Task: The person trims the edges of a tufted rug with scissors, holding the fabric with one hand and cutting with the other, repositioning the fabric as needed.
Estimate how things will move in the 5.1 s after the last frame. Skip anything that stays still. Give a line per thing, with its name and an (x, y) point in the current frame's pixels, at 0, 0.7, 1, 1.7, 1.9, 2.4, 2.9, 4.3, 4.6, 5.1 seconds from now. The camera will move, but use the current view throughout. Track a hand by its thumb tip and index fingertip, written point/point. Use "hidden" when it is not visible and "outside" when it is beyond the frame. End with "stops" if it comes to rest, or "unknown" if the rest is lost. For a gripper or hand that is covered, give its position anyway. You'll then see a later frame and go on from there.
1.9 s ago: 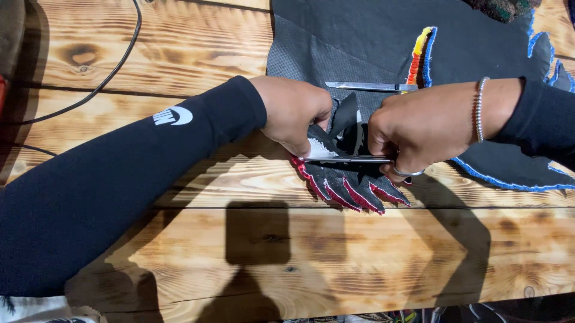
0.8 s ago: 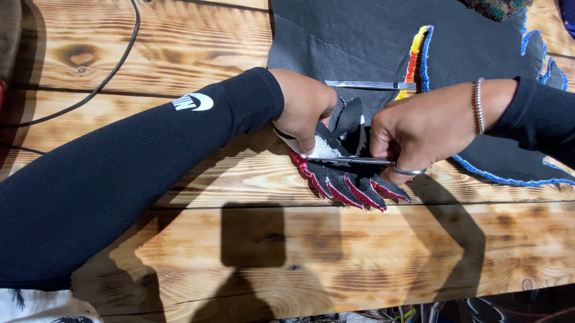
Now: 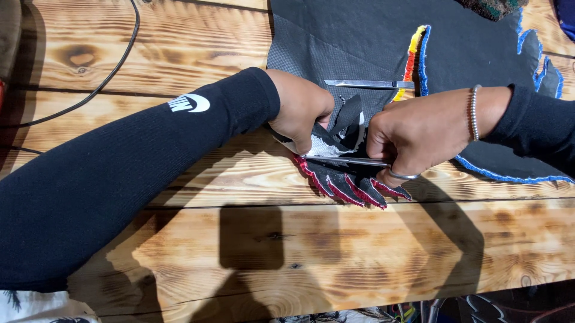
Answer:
metal scissors: (359, 162) (358, 164) (358, 164) (359, 169) (362, 172) (357, 168) (358, 171) (354, 180) (354, 186) (357, 198)
left hand: (298, 155)/(311, 136) (297, 156)/(309, 132) (299, 154)/(310, 134) (301, 154)/(314, 127) (301, 153)/(314, 126) (299, 152)/(309, 129) (302, 150)/(314, 122) (307, 152)/(316, 127) stops
right hand: (384, 187)/(405, 173) (377, 192)/(394, 176) (380, 190)/(396, 183) (380, 193)/(395, 189) (373, 206)/(409, 187) (373, 199)/(396, 191) (370, 203)/(399, 196) (369, 203)/(390, 202) (365, 215)/(388, 216) (371, 233)/(400, 231)

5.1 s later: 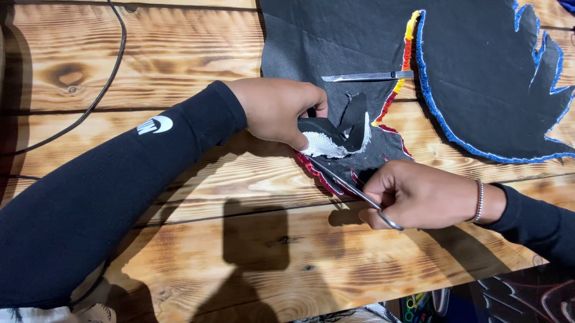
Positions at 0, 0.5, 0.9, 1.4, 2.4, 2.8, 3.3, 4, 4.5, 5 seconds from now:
metal scissors: (354, 189) (353, 189) (358, 191) (360, 193) (358, 192) (360, 192) (364, 196) stops
black-backed tufted rug with colorful edges: (373, 55) (371, 58) (372, 60) (374, 62) (376, 63) (377, 63) (378, 63) stops
left hand: (302, 151)/(316, 122) (303, 155)/(317, 126) (305, 155)/(320, 124) (307, 157)/(320, 127) (308, 157)/(323, 126) (310, 158)/(330, 128) (314, 159)/(336, 125) (316, 158)/(338, 126) (319, 157)/(342, 127) (323, 158)/(346, 127)
right hand: (368, 223)/(397, 220) (370, 215)/(387, 208) (369, 225)/(400, 224) (369, 225)/(397, 227) (372, 225)/(403, 226) (371, 223)/(404, 220) (365, 228)/(406, 233) (369, 224)/(414, 226) (369, 225)/(408, 233) (371, 224)/(415, 226)

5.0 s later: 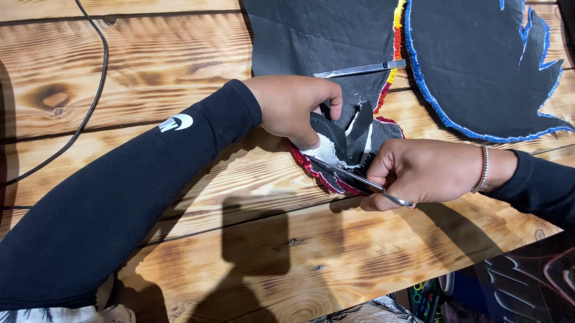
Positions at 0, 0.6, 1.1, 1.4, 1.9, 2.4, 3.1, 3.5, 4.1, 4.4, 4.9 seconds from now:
left hand: (313, 149)/(333, 115) (314, 147)/(330, 116) (316, 148)/(333, 115) (314, 148)/(330, 114) (315, 144)/(331, 111) (319, 144)/(335, 110) (321, 138)/(330, 109) stops
right hand: (366, 210)/(409, 207) (363, 218)/(407, 215) (359, 221)/(398, 215) (369, 213)/(395, 206) (356, 224)/(402, 212) (353, 221)/(399, 214) (355, 224)/(406, 207) (351, 223)/(400, 213) (358, 226)/(410, 205) (358, 222)/(404, 206) (359, 227)/(406, 208)

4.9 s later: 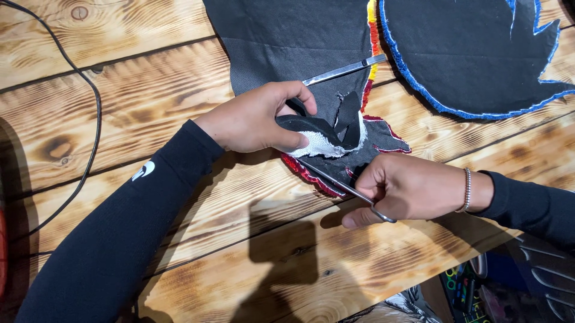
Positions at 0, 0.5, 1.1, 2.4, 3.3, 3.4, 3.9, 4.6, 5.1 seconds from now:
metal scissors: (346, 188) (346, 186) (471, 121) (488, 71) (415, 178) (417, 185) (421, 175) (436, 172) (430, 167)
black-backed tufted rug with colorful edges: (341, 48) (343, 48) (350, 39) (356, 5) (346, 2) (343, 2) outside outside outside
left hand: (307, 144)/(312, 117) (308, 145)/(314, 118) (294, 152)/(293, 130) (364, 165)/(358, 143) (362, 142)/(360, 139) (361, 140)/(359, 140) (363, 143)/(385, 94) (358, 144)/(364, 134) (357, 143)/(367, 130)
right hand: (349, 226)/(394, 204) (344, 221)/(388, 214) (453, 170)/(456, 174) (488, 105)/(520, 103) (429, 221)/(462, 200) (434, 222)/(458, 201) (430, 215)/(460, 195) (451, 221)/(492, 203) (439, 210)/(480, 187)

